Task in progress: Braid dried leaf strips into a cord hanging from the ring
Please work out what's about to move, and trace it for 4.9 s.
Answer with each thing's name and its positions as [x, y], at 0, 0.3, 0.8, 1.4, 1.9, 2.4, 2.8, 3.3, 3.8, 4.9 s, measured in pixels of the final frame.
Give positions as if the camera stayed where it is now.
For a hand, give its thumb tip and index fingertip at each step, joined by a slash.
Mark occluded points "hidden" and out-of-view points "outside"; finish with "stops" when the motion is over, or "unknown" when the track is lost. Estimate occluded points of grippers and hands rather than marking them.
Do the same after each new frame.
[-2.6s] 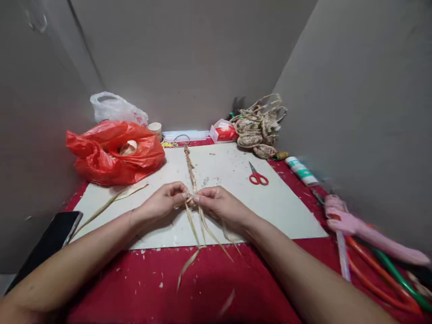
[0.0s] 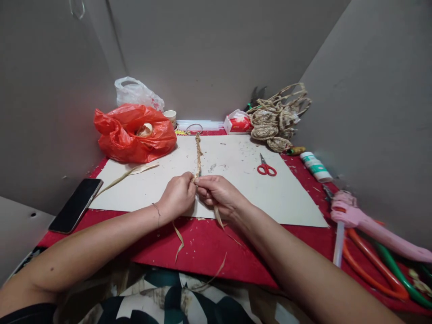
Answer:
left hand: [192, 183]/[196, 187] [198, 186]/[201, 181] [189, 174]/[192, 171] [198, 182]/[192, 190] [195, 185]/[195, 191] [196, 181]/[187, 190] [199, 184]/[193, 191] [200, 184]/[194, 191] [193, 187]/[194, 196] [198, 183]/[198, 192]
right hand: [194, 182]/[201, 188] [195, 181]/[203, 187] [195, 182]/[202, 187] [194, 184]/[200, 193] [199, 186]/[200, 194] [197, 197]/[200, 207] [195, 192]/[203, 207] [192, 181]/[204, 192] [193, 183]/[197, 192] [196, 187]/[198, 194]

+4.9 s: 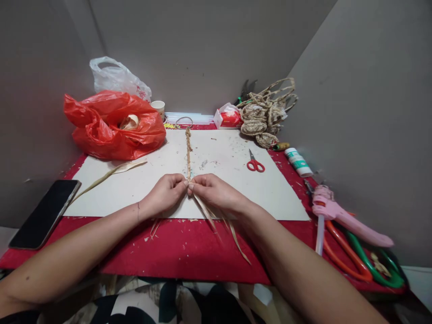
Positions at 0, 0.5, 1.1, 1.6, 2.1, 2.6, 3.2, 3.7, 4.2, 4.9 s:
left hand: [190, 184]/[191, 194] [188, 183]/[188, 191] [187, 186]/[188, 188] [192, 185]/[189, 188] [191, 181]/[186, 180] [191, 181]/[191, 184] [184, 185]/[181, 192] [190, 209]/[189, 210] [191, 184]/[190, 195] [190, 183]/[190, 194]
right hand: [188, 187]/[190, 195] [190, 189]/[193, 195] [191, 186]/[198, 189] [192, 190]/[195, 201] [197, 175]/[196, 179] [185, 179]/[196, 198] [185, 178]/[189, 195] [183, 186]/[187, 195] [187, 183]/[193, 193] [185, 191]/[191, 201]

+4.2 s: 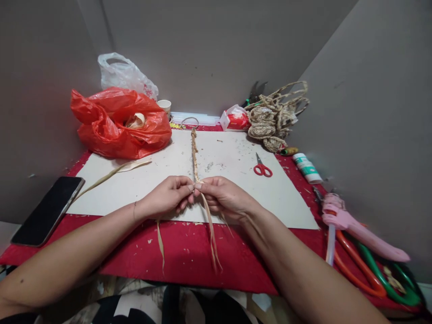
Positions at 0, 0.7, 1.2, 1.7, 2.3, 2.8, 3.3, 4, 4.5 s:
braided leaf cord: [196, 168] [195, 168] [195, 168] [191, 170] [188, 173] [186, 169] [190, 167] [197, 170] [194, 168]
thin dried leaf strip: [128, 167] [128, 167] [128, 167] [128, 167] [128, 167] [128, 167] [128, 167] [128, 167] [119, 167]
left hand: [198, 187]/[196, 197] [197, 185]/[196, 196] [197, 190]/[194, 200] [192, 192]/[190, 199] [195, 192]/[189, 199] [194, 192]/[190, 199] [190, 194]/[189, 200] [197, 198]/[189, 199] [132, 167]/[130, 165]
right hand: [194, 185]/[200, 196] [192, 193]/[197, 204] [196, 194]/[199, 204] [202, 191]/[204, 201] [190, 206]/[190, 207] [187, 183]/[189, 198] [186, 185]/[191, 197] [187, 196]/[193, 199] [190, 194]/[193, 197]

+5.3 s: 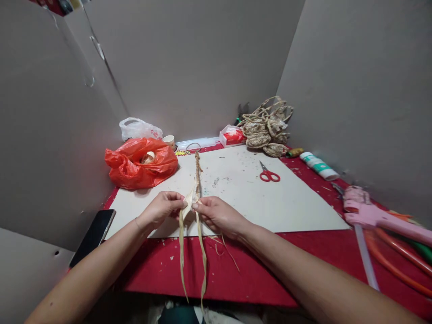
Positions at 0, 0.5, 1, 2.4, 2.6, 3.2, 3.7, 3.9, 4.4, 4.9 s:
wide dried leaf strip: [182, 236] [187, 240] [193, 240] [203, 248] [202, 247] [204, 247] [203, 253] [203, 255] [215, 245] [230, 241]
thin dried leaf strip: [182, 225] [185, 229] [190, 229] [109, 149] [136, 199] stops
left hand: [189, 204]/[185, 206] [193, 205]/[187, 208] [195, 207]/[187, 210] [135, 176]/[132, 170] [169, 193]/[168, 196] [194, 198]/[190, 201] [193, 205]/[190, 208] [194, 206]/[191, 209] [196, 208]/[190, 211] [197, 212]/[191, 214]

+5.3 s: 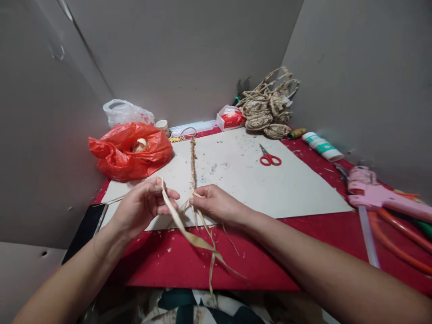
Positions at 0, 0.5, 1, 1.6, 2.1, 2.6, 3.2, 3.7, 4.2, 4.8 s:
wide dried leaf strip: [190, 237] [190, 253] [156, 232] [155, 235] [154, 236] [152, 235] [162, 249] [149, 239] [151, 230] [156, 243]
left hand: [165, 190]/[163, 191] [176, 202]/[180, 194] [191, 194]/[187, 201] [194, 191]/[190, 199] [193, 195]/[189, 199] [184, 185]/[184, 196] [192, 204]/[196, 208] [191, 203]/[199, 203] [160, 175]/[157, 185] [190, 189]/[188, 191]
right hand: [189, 204]/[196, 208] [185, 201]/[197, 204] [188, 201]/[195, 206] [189, 201]/[196, 207] [190, 194]/[205, 204] [190, 193]/[199, 203] [192, 195]/[198, 206] [193, 195]/[202, 203] [194, 197]/[201, 204] [188, 193]/[200, 200]

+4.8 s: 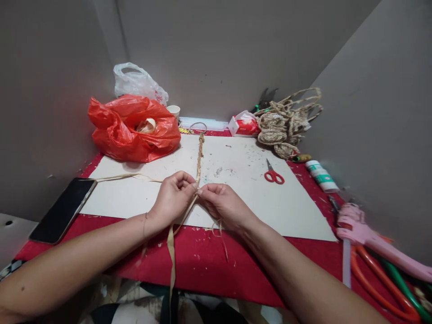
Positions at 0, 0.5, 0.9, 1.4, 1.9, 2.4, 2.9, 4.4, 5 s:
wide dried leaf strip: [150, 236] [150, 246] [144, 242] [154, 225] [159, 219] [159, 219] [163, 229] [156, 225] [158, 247]
left hand: [198, 186]/[195, 187] [196, 185]/[194, 186] [195, 187]/[196, 192] [199, 192]/[196, 196] [199, 195]/[196, 194] [197, 196]/[193, 199] [196, 200]/[199, 201] [208, 196]/[203, 204] [206, 201]/[203, 207]
right hand: [195, 190]/[205, 200] [196, 187]/[206, 200] [198, 188]/[202, 197] [196, 188]/[202, 199] [197, 188]/[203, 200] [194, 193]/[199, 203] [196, 194]/[206, 205] [208, 200]/[217, 210] [207, 206]/[207, 218]

